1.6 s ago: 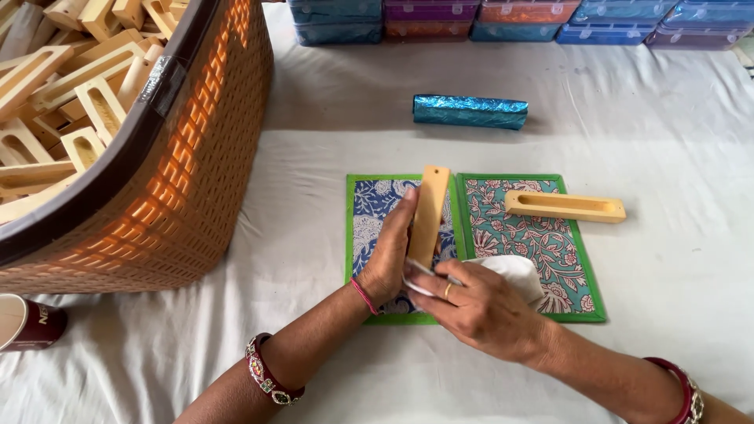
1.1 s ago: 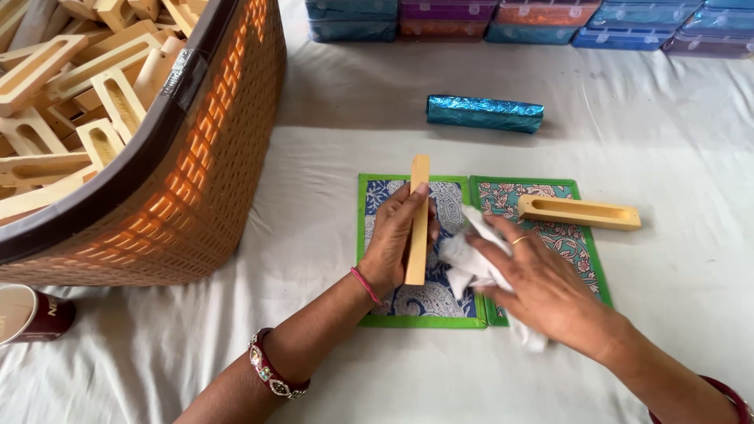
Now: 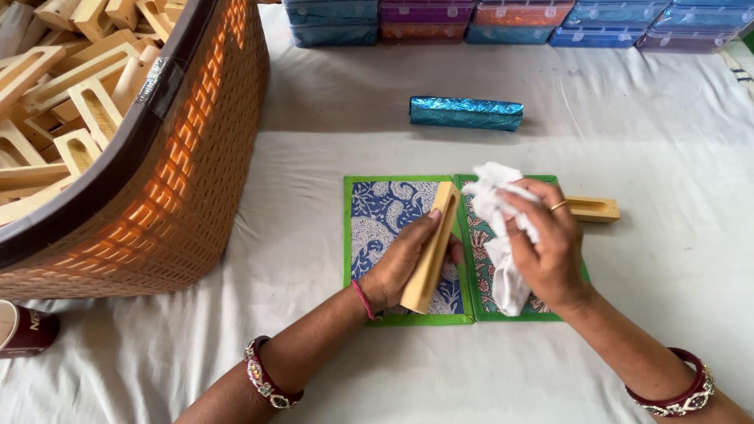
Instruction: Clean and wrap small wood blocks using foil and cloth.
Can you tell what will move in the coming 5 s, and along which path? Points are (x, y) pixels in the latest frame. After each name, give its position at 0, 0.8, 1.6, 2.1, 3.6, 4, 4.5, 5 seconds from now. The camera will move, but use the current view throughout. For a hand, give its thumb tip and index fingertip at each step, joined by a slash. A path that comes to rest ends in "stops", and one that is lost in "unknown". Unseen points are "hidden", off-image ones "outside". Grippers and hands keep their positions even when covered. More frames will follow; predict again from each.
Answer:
slotted wood block: (431, 247) (428, 246) (424, 240) (426, 235) (436, 257) (409, 233) (399, 223) (431, 252)
white cloth: (503, 226) (457, 261) (446, 280) (422, 271) (479, 250) (417, 286) (434, 293) (446, 261)
left hand: (440, 216)/(456, 235) (432, 213)/(450, 235) (424, 204)/(442, 220) (415, 200)/(441, 200) (442, 218)/(451, 219) (399, 190)/(420, 207) (387, 189)/(403, 198) (426, 209)/(452, 226)
right hand: (506, 215)/(501, 194) (448, 280)/(443, 265) (449, 298)/(431, 287) (443, 285)/(415, 282) (475, 233)/(480, 197) (438, 296)/(418, 254) (438, 301)/(426, 288) (459, 265)/(433, 252)

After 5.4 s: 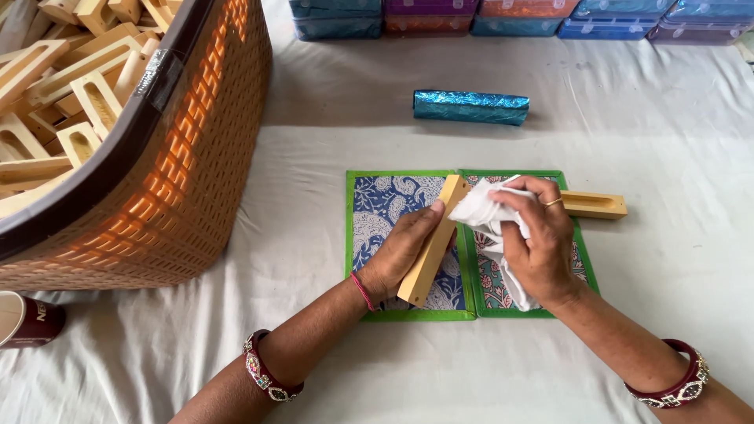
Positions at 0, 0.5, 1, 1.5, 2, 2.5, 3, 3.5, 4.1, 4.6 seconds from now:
slotted wood block: (435, 240) (423, 228) (439, 249) (440, 247) (413, 213) (431, 240) (433, 243) (423, 215) (335, 156) (331, 170)
slotted wood block: (569, 204) (569, 204) (569, 204) (569, 204) (569, 204) (569, 204) (569, 204) (569, 204) (567, 205) (506, 207)
white cloth: (495, 221) (429, 299) (491, 217) (498, 222) (466, 269) (485, 232) (521, 264) (486, 270) (598, 195) (501, 213)
left hand: (441, 206)/(455, 229) (415, 191)/(434, 208) (439, 208)/(459, 234) (455, 221)/(460, 231) (411, 188)/(415, 179) (432, 205)/(446, 224) (437, 210)/(445, 213) (425, 189)/(420, 169) (334, 154)/(282, 131) (450, 250)/(439, 197)
right hand: (507, 213)/(495, 190) (420, 319)/(407, 299) (485, 221)/(472, 196) (499, 205)/(487, 181) (439, 290)/(425, 262) (487, 227)/(486, 215) (454, 263)/(448, 244) (451, 278)/(445, 270) (584, 193)/(583, 178) (505, 234)/(491, 211)

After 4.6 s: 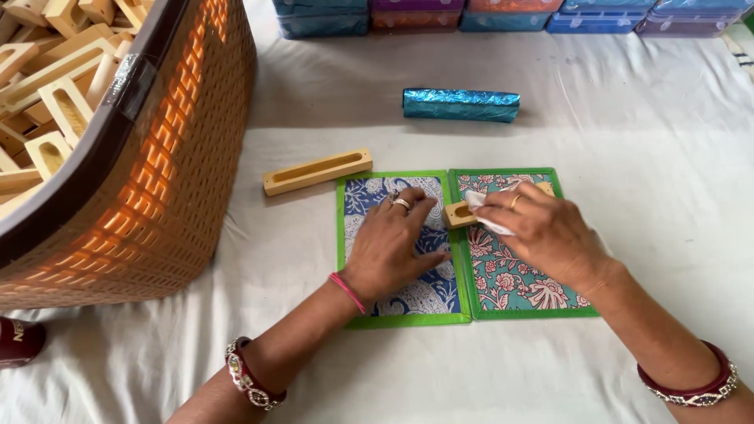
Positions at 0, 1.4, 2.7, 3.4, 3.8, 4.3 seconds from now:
slotted wood block: (497, 206) (487, 209) (478, 206) (476, 208) (485, 207) (477, 211)
white cloth: (492, 212) (519, 201) (493, 230) (499, 195) (525, 235) (536, 216)
left hand: (442, 251)/(430, 197) (443, 250)/(436, 236) (437, 232)/(428, 213) (435, 238)/(428, 230) (432, 240)/(427, 228) (442, 234)/(428, 220)
right hand: (497, 233)/(482, 210) (511, 216)/(498, 210) (492, 236)/(487, 220) (515, 211)/(502, 182) (479, 239)/(462, 202) (525, 212)/(523, 181)

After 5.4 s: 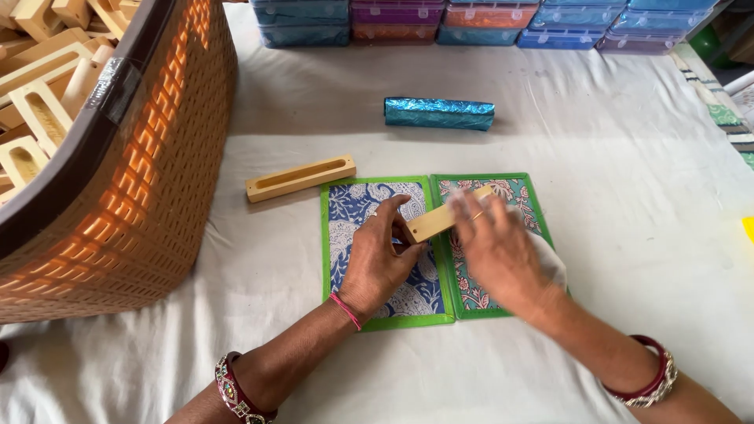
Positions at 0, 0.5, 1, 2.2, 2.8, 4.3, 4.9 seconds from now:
white cloth: (536, 251) (508, 226) (533, 251) (466, 209) (497, 212) (456, 237) (483, 208)
left hand: (420, 246)/(406, 197) (423, 243)/(400, 204) (423, 247)/(415, 200) (415, 247)/(410, 203) (420, 248)/(406, 203) (419, 267)/(431, 215) (426, 249)/(406, 208)
right hand: (478, 229)/(465, 197) (492, 219)/(491, 185) (471, 238)/(455, 204) (469, 227)/(455, 193) (489, 222)/(485, 192) (457, 250)/(448, 239) (487, 223)/(477, 202)

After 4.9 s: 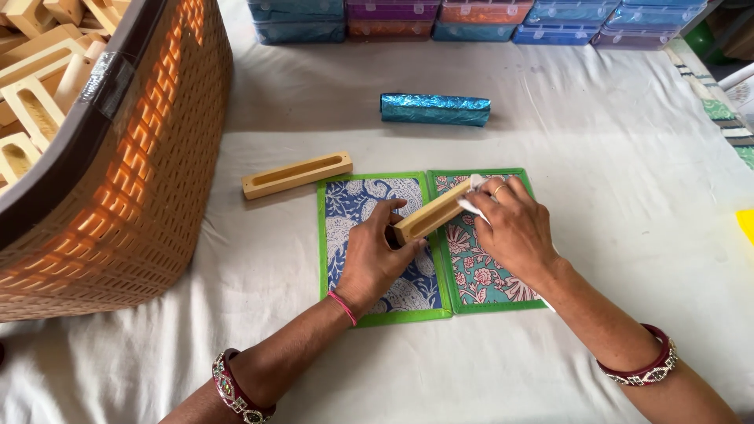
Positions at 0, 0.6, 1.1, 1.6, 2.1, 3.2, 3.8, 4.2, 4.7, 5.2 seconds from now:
slotted wood block: (437, 213) (437, 218) (423, 228) (440, 213) (441, 211) (433, 215) (440, 216) (445, 215) (441, 218) (447, 229)
white cloth: (478, 203) (455, 190) (506, 222) (507, 232) (520, 225) (503, 223) (489, 209) (509, 237) (517, 236) (502, 241)
left hand: (422, 244)/(401, 203) (415, 248)/(409, 206) (412, 250)/(410, 205) (421, 243)/(410, 214) (418, 238)/(408, 216) (416, 246)/(407, 214) (417, 252)/(414, 214) (415, 256)/(416, 216) (422, 255)/(415, 222) (463, 277)/(438, 215)
right hand: (482, 218)/(472, 197) (465, 216)/(447, 194) (452, 237)/(434, 208) (487, 204)/(484, 176) (501, 191)/(501, 161) (466, 236)/(445, 202) (487, 209)/(472, 196) (451, 245)/(438, 229) (456, 228)/(434, 203) (473, 202)/(470, 178)

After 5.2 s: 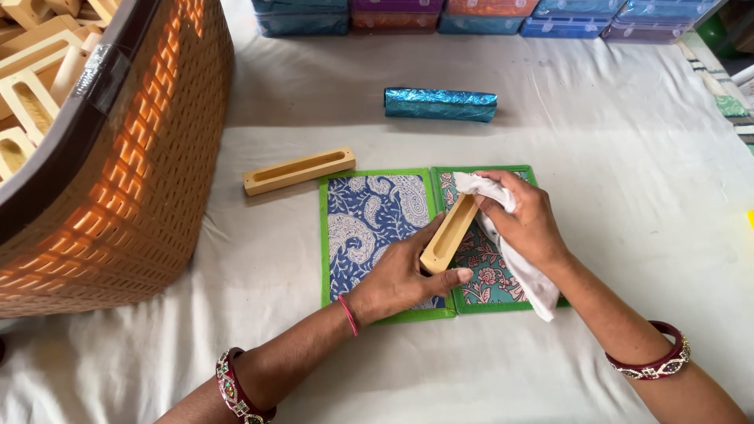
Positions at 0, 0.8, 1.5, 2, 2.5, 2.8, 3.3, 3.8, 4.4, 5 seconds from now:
slotted wood block: (452, 228) (417, 246) (400, 225) (392, 198) (394, 229) (397, 220) (426, 218) (438, 220) (434, 219) (416, 204)
white cloth: (509, 241) (508, 240) (467, 265) (469, 251) (438, 247) (477, 236) (492, 253) (499, 240) (495, 253) (487, 249)
left hand: (469, 279)/(443, 214) (416, 220)/(431, 225) (387, 207)/(402, 219) (393, 197)/(404, 196) (426, 244)/(418, 220) (411, 236)/(410, 210) (421, 238)/(422, 194) (421, 259)/(427, 225) (405, 208)/(424, 202) (385, 206)/(403, 195)
right hand: (479, 200)/(477, 176) (451, 232)/(448, 182) (421, 310)/(391, 279) (421, 285)/(406, 266) (441, 254)/(435, 207) (446, 252)/(416, 212) (486, 217)/(478, 191) (449, 248)/(422, 216) (485, 200)/(476, 187) (474, 269)/(458, 205)

